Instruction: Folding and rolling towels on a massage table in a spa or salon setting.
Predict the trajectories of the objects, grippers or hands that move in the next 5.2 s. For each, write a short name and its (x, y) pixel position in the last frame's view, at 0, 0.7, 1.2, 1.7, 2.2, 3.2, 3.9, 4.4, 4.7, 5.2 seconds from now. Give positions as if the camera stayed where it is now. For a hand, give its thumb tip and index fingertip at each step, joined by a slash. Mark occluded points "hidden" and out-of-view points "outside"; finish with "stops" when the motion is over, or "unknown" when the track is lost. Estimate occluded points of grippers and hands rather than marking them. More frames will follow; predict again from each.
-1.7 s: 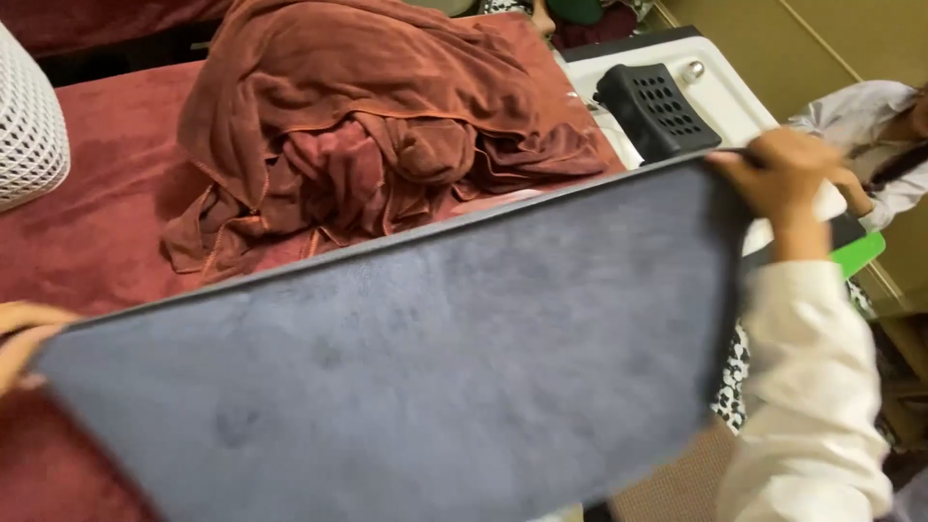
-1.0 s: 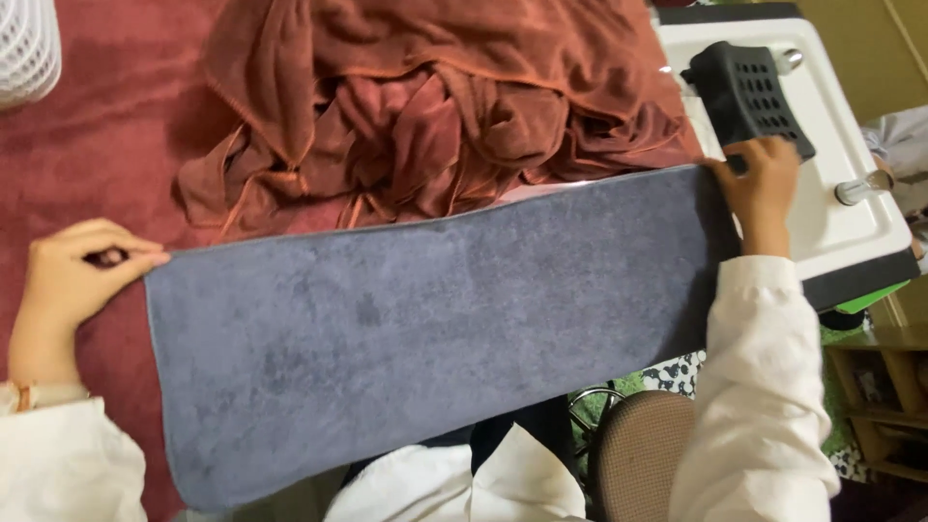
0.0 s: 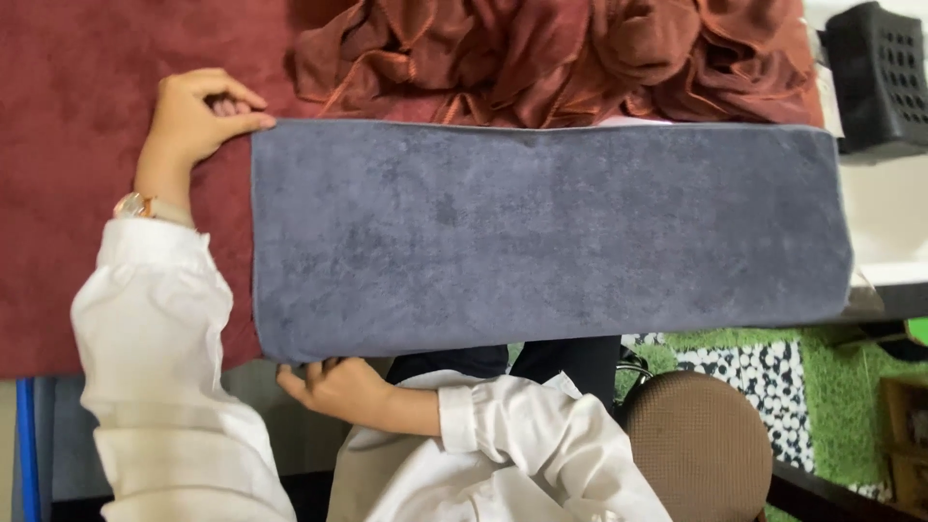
blue-grey towel: (548, 235) (553, 222) (588, 232) (566, 213) (582, 225) (585, 229) (593, 232) (583, 226) (559, 236) (569, 237)
left hand: (277, 122)/(264, 102) (270, 111)/(260, 93) (269, 117)/(269, 101) (269, 110)/(264, 102) (514, 125)/(506, 109) (522, 110)/(547, 118) (545, 123)/(535, 118) (410, 127)/(406, 97) (259, 128)/(254, 120) unknown
right hand: (319, 370)/(285, 369) (412, 318)/(407, 308) (547, 137)/(549, 144) (566, 115)/(569, 112) (568, 122)/(574, 117) (539, 359)/(551, 354) (547, 363)/(552, 387) (546, 372)/(561, 393) (544, 359)/(537, 348) (532, 373)/(533, 395)

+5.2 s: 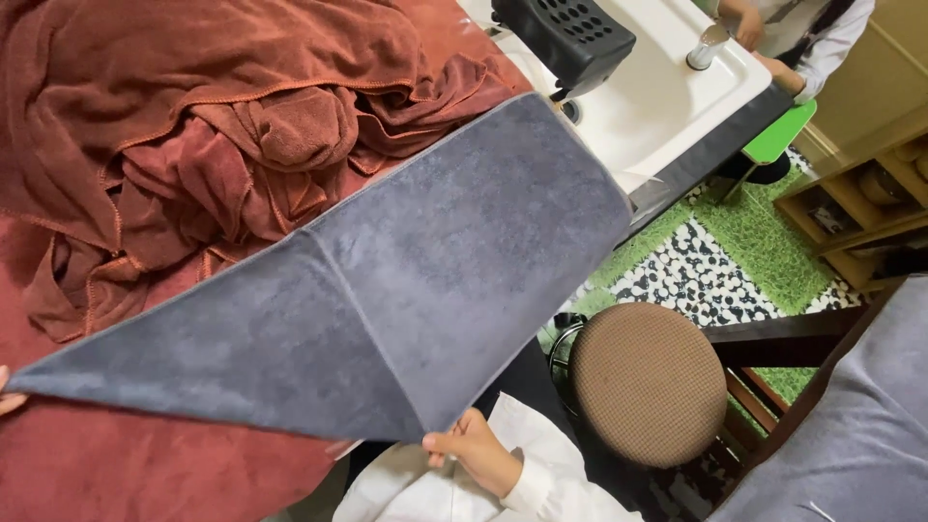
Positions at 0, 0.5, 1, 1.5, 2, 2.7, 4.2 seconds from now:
blue-grey towel: (384, 304) (347, 322) (340, 322) (367, 321) (373, 297) (330, 297) (323, 300)
right hand: (419, 440)/(431, 459) (479, 367)/(469, 355) (586, 280)/(581, 276) (587, 281)/(583, 274) (640, 240)/(630, 231) (509, 117)/(511, 115) (578, 184)/(578, 173)

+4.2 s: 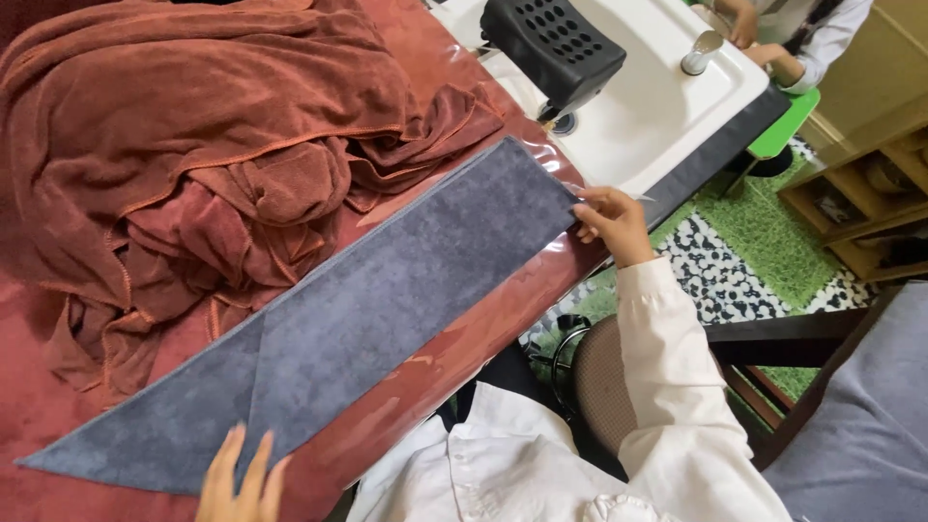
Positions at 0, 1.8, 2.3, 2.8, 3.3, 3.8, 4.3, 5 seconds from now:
blue-grey towel: (334, 334) (348, 338) (375, 304) (458, 265) (462, 266) (458, 267) (450, 272) (433, 285)
right hand: (575, 207)/(576, 195) (577, 250)/(590, 223) (582, 233)/(585, 231) (574, 238)/(577, 226) (571, 235)/(575, 236) (568, 240)/(577, 227) (573, 240)/(579, 230) (565, 244)/(581, 230)

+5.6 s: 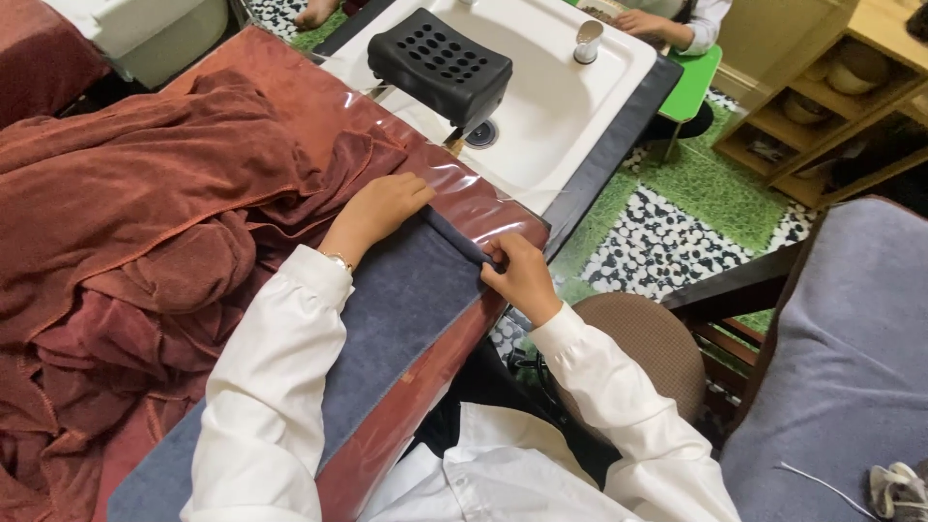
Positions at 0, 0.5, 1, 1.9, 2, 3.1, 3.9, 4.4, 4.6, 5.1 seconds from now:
left hand: (412, 200)/(418, 203) (397, 209)/(408, 212) (397, 211)/(411, 207) (396, 217)/(399, 212) (398, 216)/(399, 211) (389, 217)/(387, 215) (392, 214)/(390, 214) (384, 220)/(407, 219) stops
right hand: (485, 267)/(487, 254) (473, 272)/(476, 270) (468, 273)/(476, 261) (460, 278)/(468, 262) (460, 281)/(468, 264) (459, 286)/(470, 271) (460, 286)/(472, 272) (462, 285)/(471, 271) stops

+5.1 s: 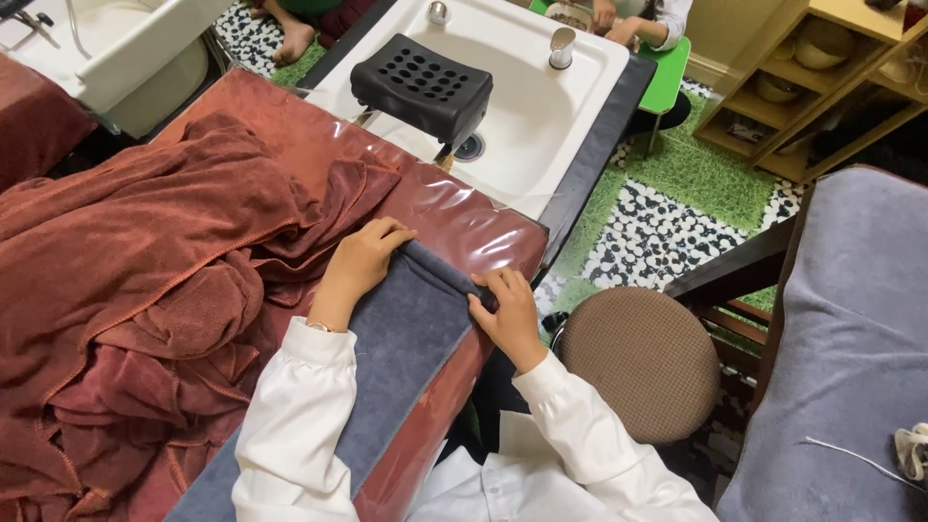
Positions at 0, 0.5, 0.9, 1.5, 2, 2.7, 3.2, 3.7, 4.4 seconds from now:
blue-grey towel: (377, 362) (377, 363) (369, 373) (376, 379) (366, 377) (358, 386) (366, 396) (351, 404) (365, 379)
left hand: (390, 239)/(408, 239) (388, 239)/(405, 240) (388, 244)/(390, 250) (393, 250)/(405, 244) (384, 240)/(391, 245) (370, 254)/(381, 258) (374, 259)/(385, 259) (369, 281)/(373, 281) (377, 249)/(386, 247)
right hand: (471, 295)/(472, 279) (474, 294)/(473, 286) (471, 301)/(470, 297) (470, 303)/(476, 286) (466, 288)/(466, 281) (455, 306)/(464, 286) (455, 314)/(454, 301) (439, 319)/(441, 289) (450, 292)/(447, 270)

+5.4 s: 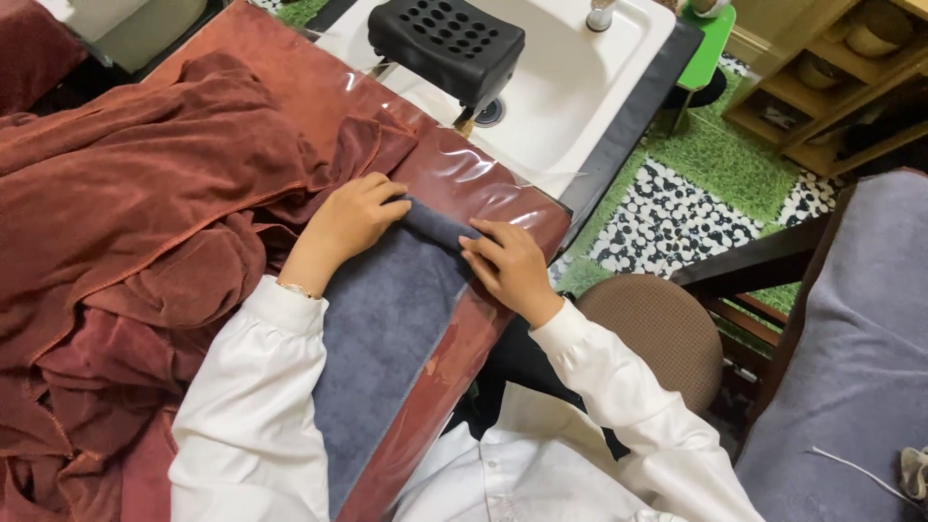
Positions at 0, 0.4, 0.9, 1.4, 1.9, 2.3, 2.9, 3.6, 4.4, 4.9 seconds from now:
blue-grey towel: (380, 319) (386, 320) (386, 328) (397, 345) (346, 373) (351, 375) (351, 393) (384, 321) (386, 318) (380, 326)
left hand: (397, 210)/(405, 205) (397, 225)/(403, 212) (393, 234)/(405, 215) (415, 273)/(416, 233) (501, 321)/(486, 304) (517, 346)/(509, 328) (243, 425)/(229, 422) (305, 333)/(297, 329) stops
right hand: (467, 250)/(464, 241) (459, 259)/(462, 230) (455, 268)/(452, 245) (425, 241)/(430, 220) (419, 253)/(417, 219) (418, 256)/(411, 220) (397, 267)/(378, 234) (442, 220)/(427, 175) (426, 219)/(440, 196) (416, 227)/(406, 182)

